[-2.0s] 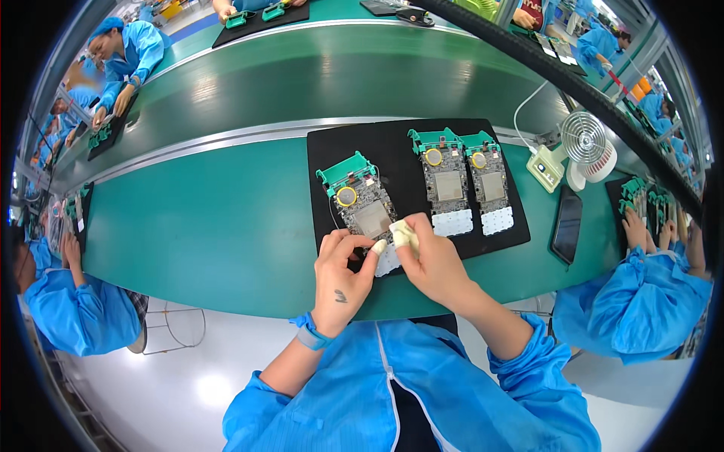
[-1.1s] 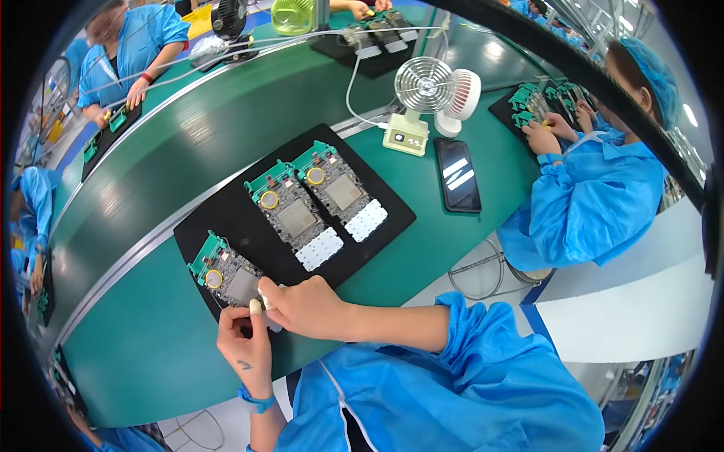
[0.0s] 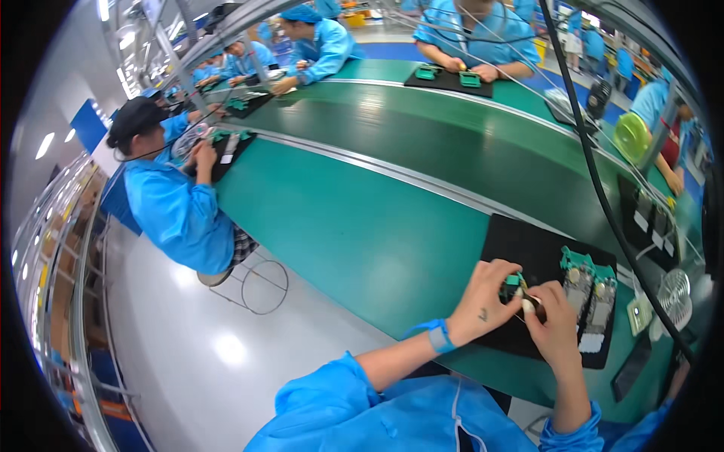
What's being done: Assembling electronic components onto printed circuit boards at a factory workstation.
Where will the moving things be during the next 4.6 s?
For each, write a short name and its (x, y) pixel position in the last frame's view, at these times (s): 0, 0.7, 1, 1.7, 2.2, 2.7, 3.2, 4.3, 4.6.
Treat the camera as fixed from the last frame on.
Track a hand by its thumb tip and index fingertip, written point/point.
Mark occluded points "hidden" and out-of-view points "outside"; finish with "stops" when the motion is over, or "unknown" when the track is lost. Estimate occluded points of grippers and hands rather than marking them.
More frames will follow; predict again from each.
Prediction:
circuit board with green bracket: (521, 294) (521, 303) (519, 304) (499, 292) (517, 304) (522, 302) (506, 309) (501, 313) (511, 316)
small cream plastic pry tool: (528, 297) (535, 289) (531, 292) (528, 301) (526, 306) (530, 294) (507, 328) (499, 336) (505, 342)
left hand: (516, 295)/(518, 268) (507, 304)/(514, 276) (506, 305)/(514, 280) (495, 289)/(504, 276) (502, 289)/(513, 277) (503, 304)/(520, 279) (475, 329)/(490, 298) (482, 332)/(484, 302) (486, 331)/(487, 301)
right hand: (528, 310)/(531, 295) (527, 298)/(526, 288) (525, 301)/(523, 289) (512, 297)/(511, 287) (513, 319)/(517, 302) (528, 302)/(529, 289) (499, 338)/(499, 323) (496, 344)/(501, 327) (496, 351)/(507, 336)

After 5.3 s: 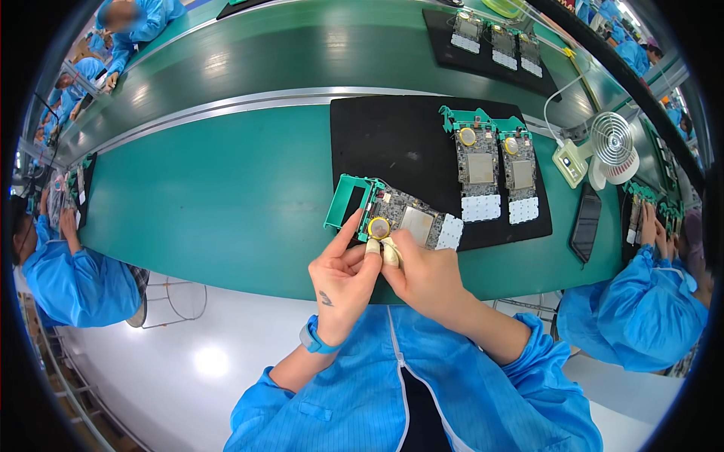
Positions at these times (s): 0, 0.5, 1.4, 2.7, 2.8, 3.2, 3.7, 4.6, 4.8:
circuit board with green bracket: (399, 217) (397, 213) (399, 219) (383, 194) (382, 195) (387, 202) (408, 203) (403, 208) (401, 207)
small cream plastic pry tool: (390, 250) (401, 248) (401, 249) (408, 228) (403, 233) (438, 189) (436, 167) (396, 183) (402, 184)
left hand: (374, 253)/(357, 210) (377, 246)/(356, 206) (387, 248)/(360, 195) (373, 218)/(361, 164) (372, 219)/(361, 166) (375, 219)/(358, 163) (375, 207)/(387, 166) (384, 189)/(388, 171) (384, 188)/(386, 172)
right hand: (379, 263)/(391, 241) (405, 256)/(400, 236) (396, 263)/(404, 240) (421, 240)/(404, 220) (415, 245)/(399, 229) (434, 205)/(431, 188) (426, 191)/(419, 172) (408, 198)/(400, 175) (409, 198)/(408, 175)

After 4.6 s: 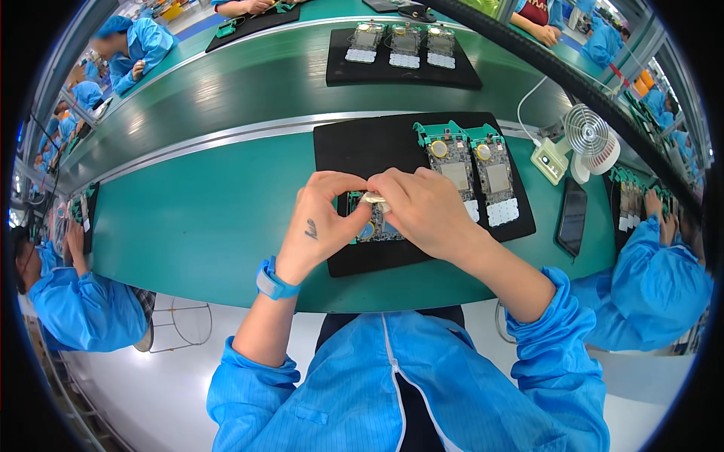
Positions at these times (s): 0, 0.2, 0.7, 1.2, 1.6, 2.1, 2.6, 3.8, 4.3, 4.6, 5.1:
circuit board with green bracket: (382, 221) (381, 221) (402, 209) (379, 201) (385, 187) (224, 157) (163, 108) hidden hidden hidden hidden
circuit board with green bracket: (450, 168) (450, 168) (450, 168) (450, 168) (450, 168) (270, 158) (181, 103) hidden hidden hidden hidden
circuit board with green bracket: (494, 175) (494, 175) (494, 175) (494, 175) (494, 175) (304, 168) (197, 102) hidden hidden hidden hidden
black foam mat: (419, 189) (419, 189) (419, 189) (419, 189) (419, 189) (285, 166) (194, 102) (213, 90) (213, 90) (213, 90) hidden
small cream plastic pry tool: (374, 199) (381, 199) (380, 204) (401, 183) (404, 190) (407, 196) (558, 257) (419, 184) (420, 179) (426, 180) (457, 182)
left hand: (363, 205)/(367, 189) (364, 205)/(365, 190) (366, 208)/(369, 193) (352, 204)/(352, 170) (341, 247)/(340, 223) (309, 228)/(320, 221) (213, 111)/(206, 119) (395, 218)/(399, 198) (397, 215)/(404, 191) (383, 214)/(389, 197) (424, 266)/(444, 240)
right hand: (388, 211)/(376, 191) (388, 212)/(384, 190) (371, 223)/(383, 204) (384, 201)/(391, 188) (521, 188)/(526, 186) (395, 199)/(391, 199) (537, 260)/(538, 254) (401, 192)/(408, 185) (402, 190)/(407, 182) (408, 190)/(417, 179) (493, 226)/(506, 217)

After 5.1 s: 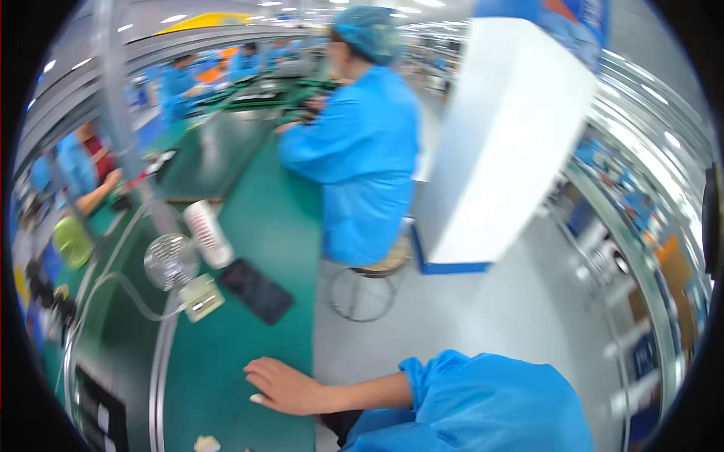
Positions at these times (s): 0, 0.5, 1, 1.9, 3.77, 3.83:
right hand: (257, 398)/(250, 378) (264, 396)/(262, 377) (264, 396)/(259, 376) (272, 393)/(265, 374) stops

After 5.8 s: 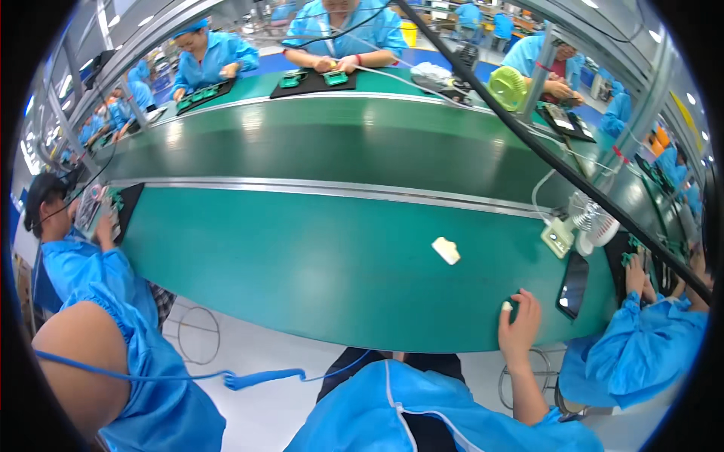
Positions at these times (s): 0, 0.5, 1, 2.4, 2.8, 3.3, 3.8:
right hand: (509, 309)/(517, 299) (497, 313)/(508, 302) (425, 310)/(422, 291) unknown

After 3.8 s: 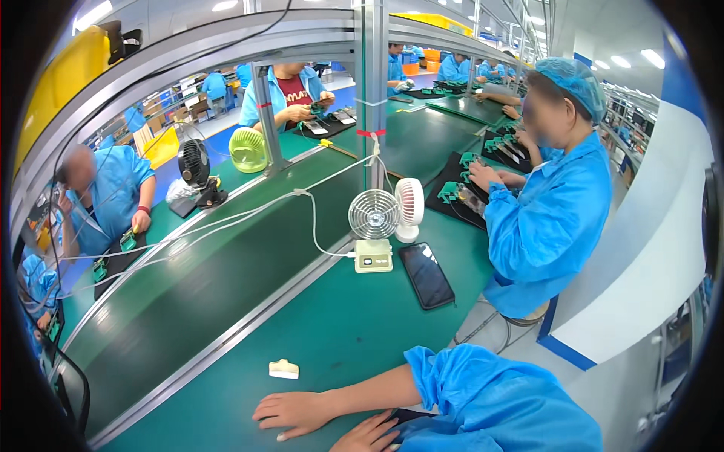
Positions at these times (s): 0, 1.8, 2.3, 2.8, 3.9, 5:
right hand: (284, 438)/(265, 427) (294, 432)/(272, 425) (296, 429)/(271, 423) (296, 429)/(271, 424) (297, 429)/(270, 424) (265, 382)/(255, 342)

